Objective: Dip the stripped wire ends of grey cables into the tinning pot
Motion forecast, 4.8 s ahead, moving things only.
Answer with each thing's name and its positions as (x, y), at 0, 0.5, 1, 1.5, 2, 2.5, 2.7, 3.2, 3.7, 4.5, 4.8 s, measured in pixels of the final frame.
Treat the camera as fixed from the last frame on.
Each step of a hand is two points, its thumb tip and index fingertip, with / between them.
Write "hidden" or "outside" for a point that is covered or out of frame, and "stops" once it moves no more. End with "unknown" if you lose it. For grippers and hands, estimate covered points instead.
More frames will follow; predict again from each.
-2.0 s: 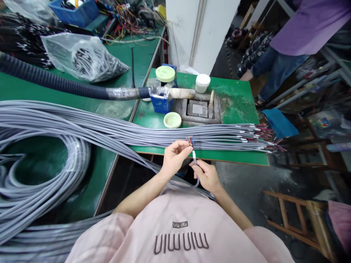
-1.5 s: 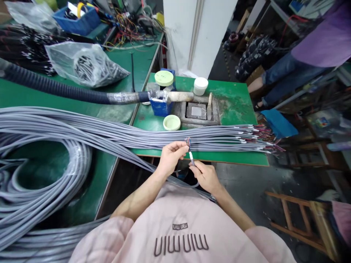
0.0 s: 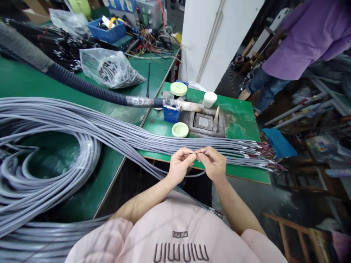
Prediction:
grey cable with stripped ends: (197, 175) (194, 170) (201, 164) (206, 160) (214, 155) (214, 154) (213, 155) (201, 163) (209, 157) (214, 154) (214, 154)
left hand: (196, 155)/(194, 155) (186, 141)/(186, 140) (173, 139)/(175, 139) stops
right hand: (199, 153)/(196, 155) (186, 129)/(189, 135) (182, 125)/(183, 129) (193, 119)/(195, 124) (209, 119)/(209, 122) (208, 120)/(209, 123) (205, 118)/(208, 123) (182, 126)/(185, 131) (198, 119)/(200, 123) (208, 120)/(209, 123) (209, 118)/(211, 124)

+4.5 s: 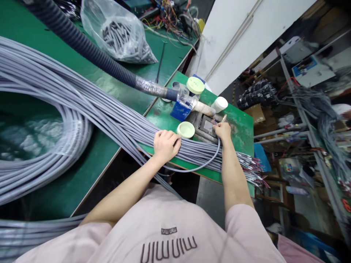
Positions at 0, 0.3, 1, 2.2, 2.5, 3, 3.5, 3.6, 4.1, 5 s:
grey cable with stripped ends: (212, 160) (214, 161) (205, 185) (202, 188) (197, 189) (199, 187) (201, 184) (202, 185) (203, 188) hidden
left hand: (180, 139)/(180, 139) (180, 138)/(180, 138) (204, 153)/(202, 151) (210, 175)/(206, 176) (208, 174)/(203, 175) (208, 170)/(202, 170) (205, 159)/(201, 160) (205, 160)/(202, 160) (210, 168)/(205, 169) (198, 151)/(197, 145)
right hand: (214, 126)/(213, 129) (217, 125)/(218, 131) (203, 150)/(204, 158) (211, 159)/(211, 166) (230, 150)/(223, 157) (214, 160)/(209, 165) (206, 172)/(200, 166) (209, 169)/(204, 164) (209, 150)/(208, 155) unknown

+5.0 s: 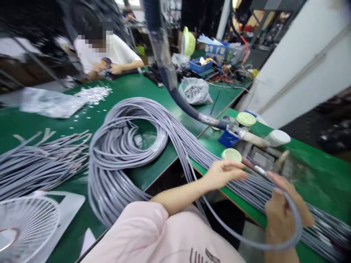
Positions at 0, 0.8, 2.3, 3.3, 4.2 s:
grey cable with stripped ends: hidden (274, 192) (292, 188) (299, 221) (262, 235)
left hand: (245, 172)/(244, 169) (220, 162)/(220, 153) (224, 162)/(223, 154) (247, 177)/(246, 174) (263, 197)/(255, 205)

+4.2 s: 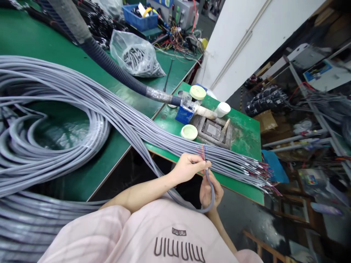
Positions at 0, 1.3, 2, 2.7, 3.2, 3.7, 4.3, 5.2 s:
grey cable with stripped ends: (212, 192) (213, 199) (211, 200) (192, 193) stops
grey cable with stripped ends: hidden hidden hidden hidden hidden (219, 177) (212, 189) (214, 186)
left hand: (212, 163)/(207, 171) (213, 164)/(203, 176) (216, 166)/(204, 180) (209, 175)/(212, 168) (202, 175)/(206, 167) (210, 176)/(207, 174) (216, 174)/(211, 176) (217, 165)/(213, 164)

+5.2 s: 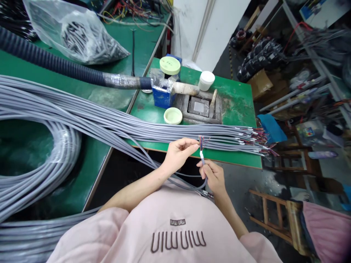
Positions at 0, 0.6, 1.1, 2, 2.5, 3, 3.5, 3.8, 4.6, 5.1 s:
grey cable with stripped ends: (204, 167) (203, 166) (202, 164) (200, 170) (193, 164) (200, 154) (202, 149) (213, 142) (212, 140) (202, 149)
left hand: (202, 145)/(199, 144) (201, 146)/(196, 147) (202, 149)/(196, 150) (203, 153)/(198, 155) (184, 140)/(183, 141) (168, 130)/(167, 124) stops
right hand: (204, 164)/(197, 166) (203, 164)/(196, 167) (202, 164)/(196, 164) (205, 155)/(200, 152) (188, 130)/(186, 135) (176, 111)/(180, 117) (179, 109)/(182, 114) (204, 103)/(206, 108) (205, 104)/(207, 108) (178, 109)/(183, 115)

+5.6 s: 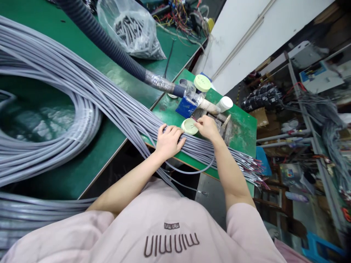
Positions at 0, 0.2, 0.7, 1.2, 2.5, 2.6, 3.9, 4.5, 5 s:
grey cable with stripped ends: (209, 166) (218, 162) (218, 158) (219, 161) (208, 182) (208, 183) (201, 186) (230, 181) (234, 147)
left hand: (185, 138)/(186, 133) (185, 138)/(186, 133) (185, 138)/(186, 132) (186, 138)/(186, 132) (207, 157)/(208, 153) (208, 158)/(209, 160) (203, 163)/(201, 163) (197, 145)/(196, 143) (182, 135)/(183, 136)
right hand: (197, 122)/(198, 128) (214, 121)/(215, 128) (219, 124)/(219, 128) (219, 125)/(221, 131) (208, 160)/(208, 148) (208, 161)/(206, 150) (209, 151)/(206, 152) (214, 154)/(212, 146) (215, 115)/(208, 118)

